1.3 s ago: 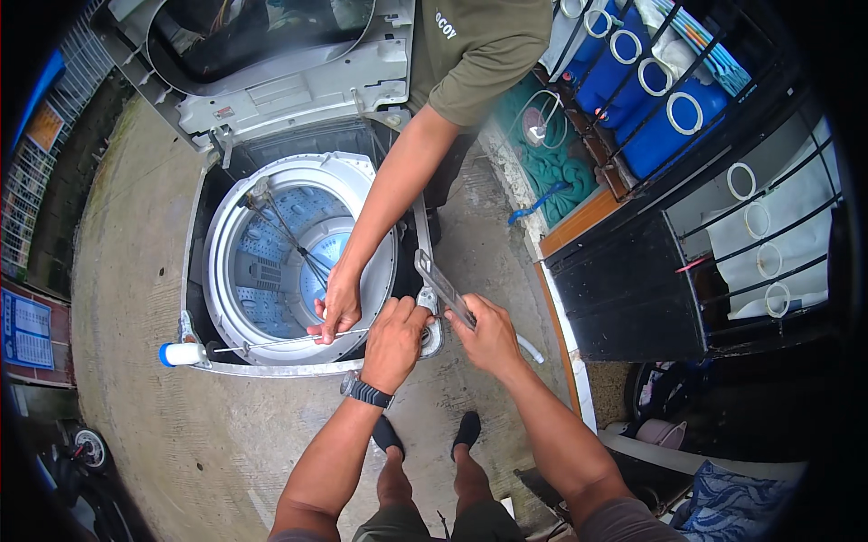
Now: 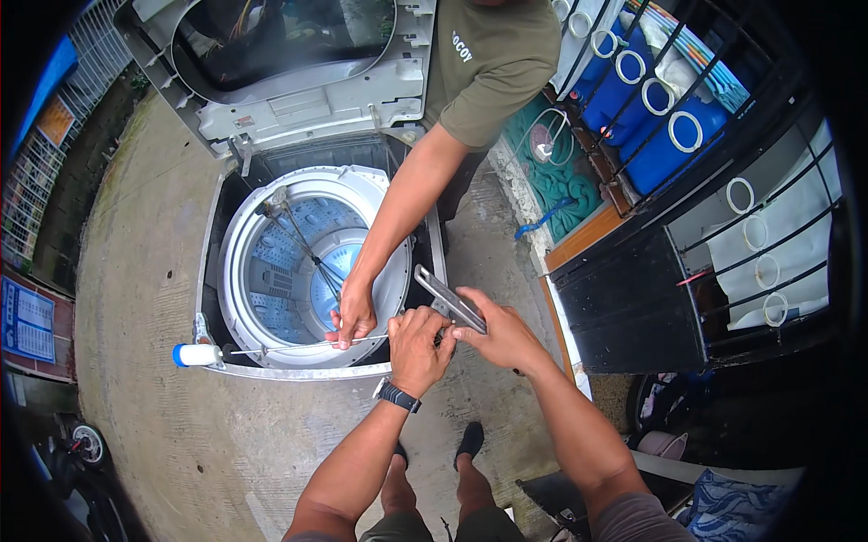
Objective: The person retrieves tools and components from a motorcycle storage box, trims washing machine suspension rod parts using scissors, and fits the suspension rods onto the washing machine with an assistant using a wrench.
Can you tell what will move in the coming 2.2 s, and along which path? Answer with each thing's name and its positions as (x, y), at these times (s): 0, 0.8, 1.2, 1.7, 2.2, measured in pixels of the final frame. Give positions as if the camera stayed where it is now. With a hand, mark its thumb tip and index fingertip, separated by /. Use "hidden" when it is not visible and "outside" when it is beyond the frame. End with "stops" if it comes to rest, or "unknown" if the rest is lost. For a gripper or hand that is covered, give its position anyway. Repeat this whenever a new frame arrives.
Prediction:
metal adjustable wrench: (460, 308) (484, 328) (480, 350) (456, 302) (484, 303)
right hand: (462, 333)/(465, 313) (481, 382)/(476, 337) (487, 374)/(480, 331) (452, 318)/(464, 316) (474, 318)/(477, 309)

